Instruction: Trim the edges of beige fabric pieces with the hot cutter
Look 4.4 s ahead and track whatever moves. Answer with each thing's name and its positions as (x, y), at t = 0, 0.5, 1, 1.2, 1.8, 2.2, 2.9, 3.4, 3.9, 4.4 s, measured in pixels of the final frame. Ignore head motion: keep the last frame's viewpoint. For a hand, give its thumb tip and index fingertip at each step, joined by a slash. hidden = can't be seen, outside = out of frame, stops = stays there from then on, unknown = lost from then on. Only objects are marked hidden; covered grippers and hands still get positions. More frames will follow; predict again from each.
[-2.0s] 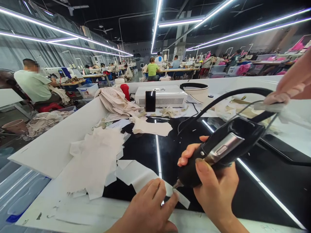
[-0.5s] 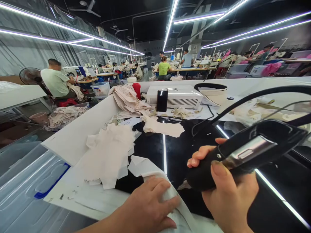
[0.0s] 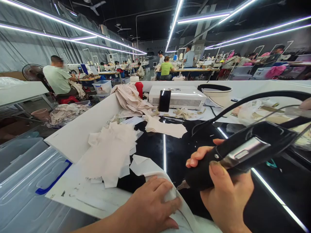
black handheld hot cutter: (239, 154) (238, 154) (241, 154) (238, 156) (226, 153) (227, 153) (230, 139) (287, 169) (272, 169) (275, 169)
beige fabric piece: (160, 181) (161, 181) (160, 181) (160, 181) (157, 182) (157, 181) (161, 183) (164, 179) (166, 177) (166, 175)
left hand: outside/(181, 201) outside/(180, 201) outside/(177, 201) outside/(178, 201) (180, 232)/(178, 201) outside/(177, 201) (151, 187)/(169, 192) (166, 178)/(169, 173) (177, 184)/(182, 189) (188, 194)/(191, 196)
right hand: (206, 154)/(214, 145) (204, 155)/(213, 145) (206, 154)/(215, 144) (205, 155)/(213, 145) (197, 153)/(204, 145) (198, 153)/(205, 145) (194, 145)/(206, 144) (241, 163)/(248, 153) (227, 164)/(236, 161) (231, 163)/(237, 159)

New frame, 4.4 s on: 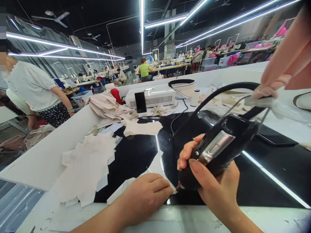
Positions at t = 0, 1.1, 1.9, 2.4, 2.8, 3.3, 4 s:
black handheld hot cutter: (219, 151) (216, 148) (210, 142) (206, 143) (211, 145) (204, 141) (204, 143)
beige fabric piece: (148, 179) (146, 178) (149, 182) (152, 187) (160, 189) (163, 193) (169, 203)
left hand: (170, 193)/(175, 193) (167, 194)/(172, 189) (169, 199)/(176, 193) (176, 215)/(178, 197) (171, 211)/(169, 192) (173, 216)/(172, 194) (171, 201)/(169, 189)
right hand: (187, 154)/(194, 148) (185, 156)/(192, 143) (181, 146)/(189, 138) (177, 147)/(186, 138) (180, 152)/(189, 141) (174, 146)/(184, 138) (173, 147)/(185, 139)

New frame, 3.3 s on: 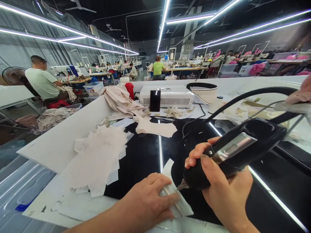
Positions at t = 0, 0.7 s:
beige fabric piece: (169, 194) (175, 205)
left hand: (178, 218)/(179, 197) (178, 204)/(176, 191)

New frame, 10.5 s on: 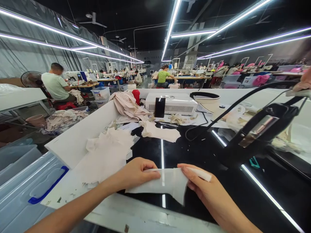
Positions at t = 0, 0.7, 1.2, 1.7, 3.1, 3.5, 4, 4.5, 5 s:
black handheld hot cutter: (248, 131) (248, 131) (242, 129) (209, 129) (196, 129) stops
beige fabric piece: (166, 182) (173, 191) (169, 196) (164, 194) (157, 193) stops
left hand: (161, 173)/(155, 180) (167, 182)/(162, 188) (176, 191)/(177, 198) (183, 191)/(179, 198) (185, 192)/(183, 194) (185, 193)/(184, 193) (183, 192)/(183, 193) (182, 191)/(184, 192) (181, 190)/(183, 195)

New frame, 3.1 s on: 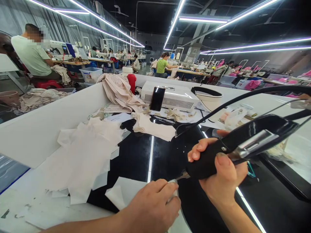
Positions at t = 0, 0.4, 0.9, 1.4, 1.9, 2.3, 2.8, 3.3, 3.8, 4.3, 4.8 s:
black handheld hot cutter: (238, 146) (239, 146) (241, 147) (237, 148) (248, 151) (247, 152) hidden hidden hidden hidden hidden
beige fabric piece: (143, 199) (144, 200) (143, 200) (143, 200) (143, 201) (143, 201) (148, 195) (143, 182) stops
left hand: (175, 201)/(173, 203) (175, 201)/(174, 200) (174, 200)/(172, 201) (172, 199)/(174, 200) (172, 198)/(173, 204) (172, 198)/(172, 203) (168, 187)/(167, 185) (190, 225)/(188, 209) (189, 221)/(184, 208) (186, 219)/(183, 207) (184, 216)/(181, 206)
right hand: (214, 149)/(218, 133) (215, 148)/(218, 134) (218, 149)/(220, 134) (212, 149)/(218, 135) (212, 150)/(217, 136) (207, 150)/(212, 137) (228, 161)/(240, 142) (252, 181)/(255, 161) (255, 186)/(256, 163) (259, 186)/(258, 166) (259, 191)/(259, 169)

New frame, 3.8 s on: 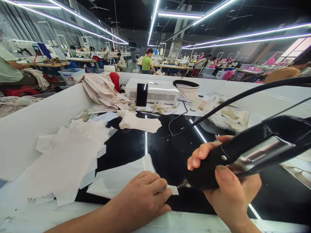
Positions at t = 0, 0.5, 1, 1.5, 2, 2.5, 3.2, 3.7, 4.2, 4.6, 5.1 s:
black handheld hot cutter: (250, 153) (252, 154) (253, 158) (260, 161) (248, 155) (259, 160) (258, 167) (263, 170) (260, 155) (239, 150) (221, 145)
beige fabric piece: (132, 178) (132, 178) (132, 176) (134, 177) (135, 181) (135, 181) (136, 180) (135, 179) (151, 183) (146, 199) (142, 198)
left hand: (175, 204)/(171, 194) (173, 204)/(170, 193) (171, 201)/(168, 193) (170, 203)/(168, 196) (174, 210)/(170, 204) (171, 209)/(169, 202) (172, 208)/(168, 203) (171, 206)/(168, 202) (151, 179)/(154, 183) (150, 183)/(154, 185) (157, 194)/(163, 181)
right hand: (214, 160)/(218, 141) (217, 159)/(219, 142) (217, 163)/(220, 145) (225, 163)/(227, 144) (211, 161)/(215, 141) (219, 164)/(224, 144) (215, 171)/(218, 150) (219, 169)/(223, 151) (222, 154)/(229, 140) (205, 148)/(217, 147) (194, 148)/(205, 147)

